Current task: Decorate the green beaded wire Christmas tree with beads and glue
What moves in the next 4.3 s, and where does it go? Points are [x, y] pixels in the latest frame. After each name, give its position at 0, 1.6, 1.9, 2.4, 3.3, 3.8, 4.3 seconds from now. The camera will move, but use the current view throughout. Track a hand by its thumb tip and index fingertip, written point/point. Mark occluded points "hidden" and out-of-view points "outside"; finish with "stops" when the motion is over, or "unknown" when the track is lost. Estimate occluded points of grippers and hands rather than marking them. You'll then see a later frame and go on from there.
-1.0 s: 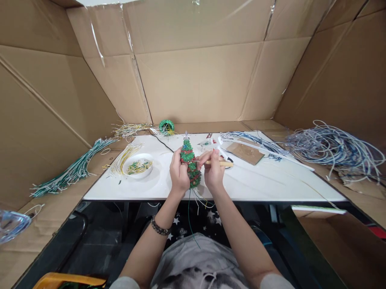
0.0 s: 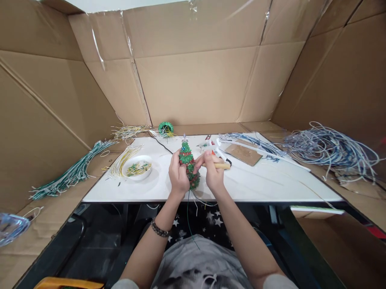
green beaded Christmas tree: [188, 165] [182, 170] [182, 169] [183, 169] [182, 169] [182, 162] [178, 160]
wooden-handled awl: [220, 165] [253, 189] [253, 195] [253, 196] [254, 186] [252, 180] [252, 182]
left hand: [183, 164]/[187, 152] [174, 165]/[182, 157] [176, 167]/[182, 157] [178, 166]/[183, 158] [175, 167]/[182, 154] [174, 157]/[173, 149] [122, 159]/[121, 157]
right hand: [206, 150]/[196, 168] [243, 182]/[247, 178] [250, 184]/[246, 180] [249, 185]/[246, 181] [246, 178]/[246, 178] [243, 178]/[249, 173] [243, 180]/[253, 171]

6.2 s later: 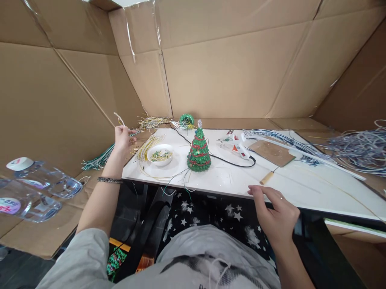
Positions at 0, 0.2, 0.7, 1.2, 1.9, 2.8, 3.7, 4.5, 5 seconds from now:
thin yellow and white wire: [121, 121] hidden hidden hidden hidden hidden hidden hidden [180, 180]
left hand: [126, 128]/[128, 127] [141, 141]/[138, 140] [158, 171]/[160, 165] [163, 178]/[161, 183] [166, 148]/[165, 146] [168, 140]/[168, 142] [169, 137]/[169, 143] [221, 219]/[224, 218] [190, 170]/[202, 165]
right hand: [254, 186]/[250, 189] [262, 187]/[257, 191] [276, 191]/[269, 194] [279, 193]/[271, 196] [276, 192]/[269, 196] [274, 190]/[267, 193] [270, 189]/[264, 194] [197, 195]/[191, 180] [214, 174]/[210, 177]

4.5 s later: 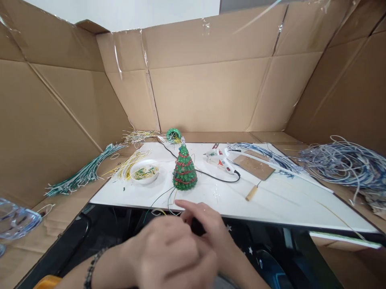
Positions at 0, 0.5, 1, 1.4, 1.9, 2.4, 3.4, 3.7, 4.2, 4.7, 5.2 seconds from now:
thin yellow and white wire: hidden [160, 209] [166, 183] [167, 183] [182, 203] [192, 204] [202, 207] [203, 210] [195, 201] [158, 192] [210, 210]
left hand: [204, 259]/[208, 256] [170, 198]/[183, 192] [139, 173]/[147, 169] [135, 173]/[147, 167] [187, 205]/[201, 192] [193, 207]/[195, 206] [199, 210]/[203, 211] [200, 212]/[204, 214] [191, 203]/[196, 198] [149, 184]/[149, 184] [175, 208]/[166, 191]
right hand: [180, 225]/[173, 208] [198, 197]/[194, 202] [206, 191]/[204, 198] [204, 191]/[199, 195] [188, 210]/[180, 213] [196, 205]/[192, 211] [202, 203]/[198, 204] [200, 206]/[196, 206] [199, 199]/[191, 199] [190, 207]/[185, 209] [195, 185]/[192, 185]

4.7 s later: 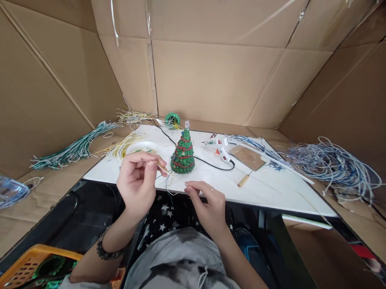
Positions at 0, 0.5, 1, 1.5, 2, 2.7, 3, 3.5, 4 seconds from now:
thin yellow and white wire: [163, 169] [207, 191] [211, 157] [210, 159] [215, 172] [203, 176] [211, 178] [204, 179] [202, 178]
left hand: [154, 162]/[154, 161] [179, 186]/[176, 167] [168, 160]/[170, 157] [169, 160]/[172, 158] [167, 158]/[169, 157] [173, 158]/[174, 158] [173, 158]/[174, 159] [174, 158]/[174, 161] [173, 160]/[174, 155]
right hand: [189, 188]/[185, 189] [195, 168]/[191, 168] [201, 153]/[197, 154] [197, 152]/[197, 153] [198, 154]/[198, 156] [193, 154]/[189, 158] [193, 154]/[192, 158] stops

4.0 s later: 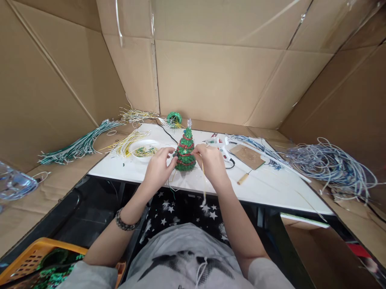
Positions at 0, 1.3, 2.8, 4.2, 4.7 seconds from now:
green beaded Christmas tree: [185, 150] [183, 150] [188, 140] [191, 147] [200, 147]
thin yellow and white wire: [203, 175] [191, 172] hidden [212, 151] [220, 152]
left hand: [175, 157]/[176, 153] [182, 164]/[180, 147] [178, 151]/[179, 152] [185, 165]/[187, 152] [189, 167]/[190, 160]
right hand: [195, 153]/[194, 156] [186, 148]/[181, 145] [188, 137]/[199, 129] [185, 155]/[205, 130] [192, 152]/[212, 133]

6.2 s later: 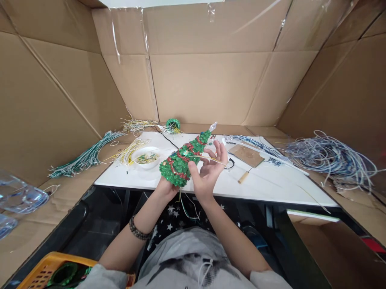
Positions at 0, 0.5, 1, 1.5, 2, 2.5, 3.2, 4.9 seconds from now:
green beaded Christmas tree: [186, 159] [192, 153] [202, 147] [203, 147] [190, 155] [183, 157] [187, 161] [188, 163]
thin yellow and white wire: [207, 159] [209, 151] [211, 145] hidden hidden hidden [198, 162] [200, 158]
left hand: [181, 158]/[184, 156] [188, 164]/[185, 159] [178, 156]/[176, 159] [191, 170]/[188, 168] [188, 162]/[188, 160] [181, 159]/[181, 154] [184, 159]/[188, 155] [183, 157]/[188, 158]
right hand: [192, 160]/[218, 141] [185, 159]/[199, 147] [200, 149]/[213, 136] [201, 151]/[213, 135] [185, 162]/[201, 137] [189, 160]/[197, 138] [199, 160]/[197, 163] [205, 155]/[200, 158]

